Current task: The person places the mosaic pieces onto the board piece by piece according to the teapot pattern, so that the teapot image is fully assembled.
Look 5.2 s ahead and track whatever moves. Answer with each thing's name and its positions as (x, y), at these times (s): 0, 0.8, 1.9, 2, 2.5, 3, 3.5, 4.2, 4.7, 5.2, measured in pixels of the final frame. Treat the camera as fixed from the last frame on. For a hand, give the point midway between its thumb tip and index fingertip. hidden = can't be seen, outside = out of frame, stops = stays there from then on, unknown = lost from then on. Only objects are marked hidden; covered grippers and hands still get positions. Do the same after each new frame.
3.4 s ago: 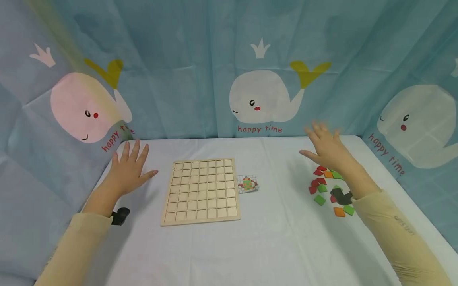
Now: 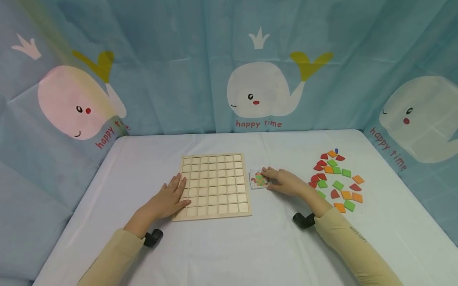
left hand: (182, 190) (197, 189) unknown
right hand: (260, 181) (272, 180) (280, 177) (281, 176) (311, 155) (335, 145) stops

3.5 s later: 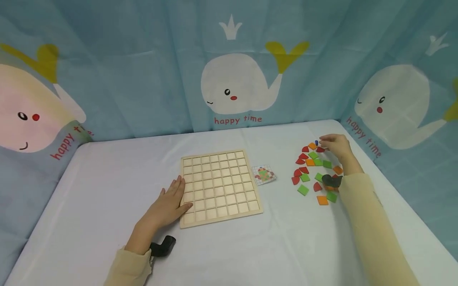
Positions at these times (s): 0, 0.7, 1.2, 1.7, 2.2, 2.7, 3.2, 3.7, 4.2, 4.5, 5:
blue semicircle mosaic piece: (317, 143) (316, 143) (317, 142) (317, 138) (302, 136) (285, 139) (269, 143) (256, 147) (235, 154) (224, 157) (223, 152)
right hand: (318, 139) (316, 141) (318, 141) (318, 138) (301, 135) (284, 137) (269, 140) (256, 145) (234, 152) (222, 156) (220, 150)

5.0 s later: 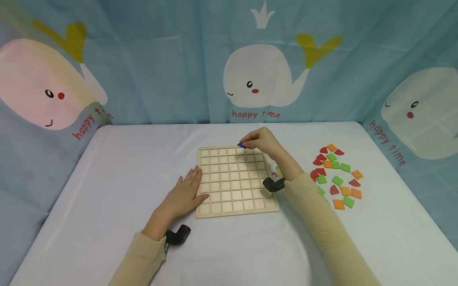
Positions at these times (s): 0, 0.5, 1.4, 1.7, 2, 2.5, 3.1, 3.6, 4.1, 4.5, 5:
blue semicircle mosaic piece: (241, 145) (236, 149) (232, 153) stops
right hand: (238, 144) (232, 147) (226, 150) (226, 150) (227, 150) (234, 144) (260, 141) (285, 138) (317, 134) (326, 139) (327, 145)

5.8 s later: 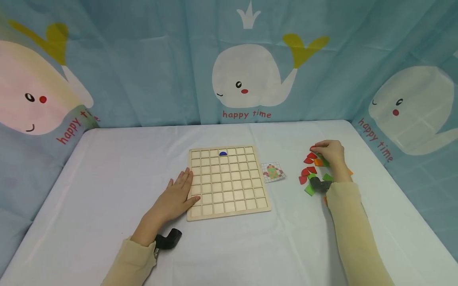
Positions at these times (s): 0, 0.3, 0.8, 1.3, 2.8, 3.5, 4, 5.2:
red quarter-circle mosaic piece: (313, 149) (313, 149) (311, 150) (312, 148) (305, 139) (289, 142) (274, 147) (252, 148)
right hand: (312, 147) (311, 148) (308, 149) (307, 148) (305, 136) (289, 139) (274, 145) (252, 147)

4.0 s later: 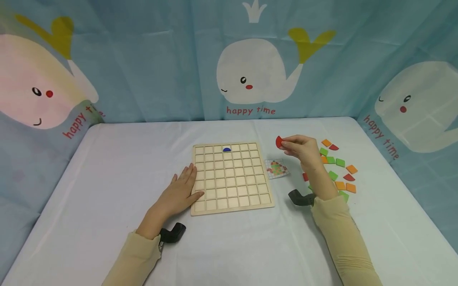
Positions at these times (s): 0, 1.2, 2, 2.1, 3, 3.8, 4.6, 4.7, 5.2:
red quarter-circle mosaic piece: (279, 142) (256, 144) (230, 150) (226, 151) (220, 154) (218, 157) stops
right hand: (279, 141) (256, 143) (228, 149) (225, 150) (218, 153) (217, 155) stops

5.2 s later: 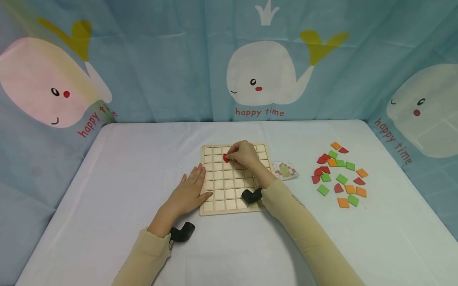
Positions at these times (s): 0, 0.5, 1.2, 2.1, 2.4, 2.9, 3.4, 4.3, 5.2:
right hand: (222, 156) (224, 159) (221, 158) (224, 158) (224, 157) (233, 150) (247, 150) (291, 139) (338, 134)

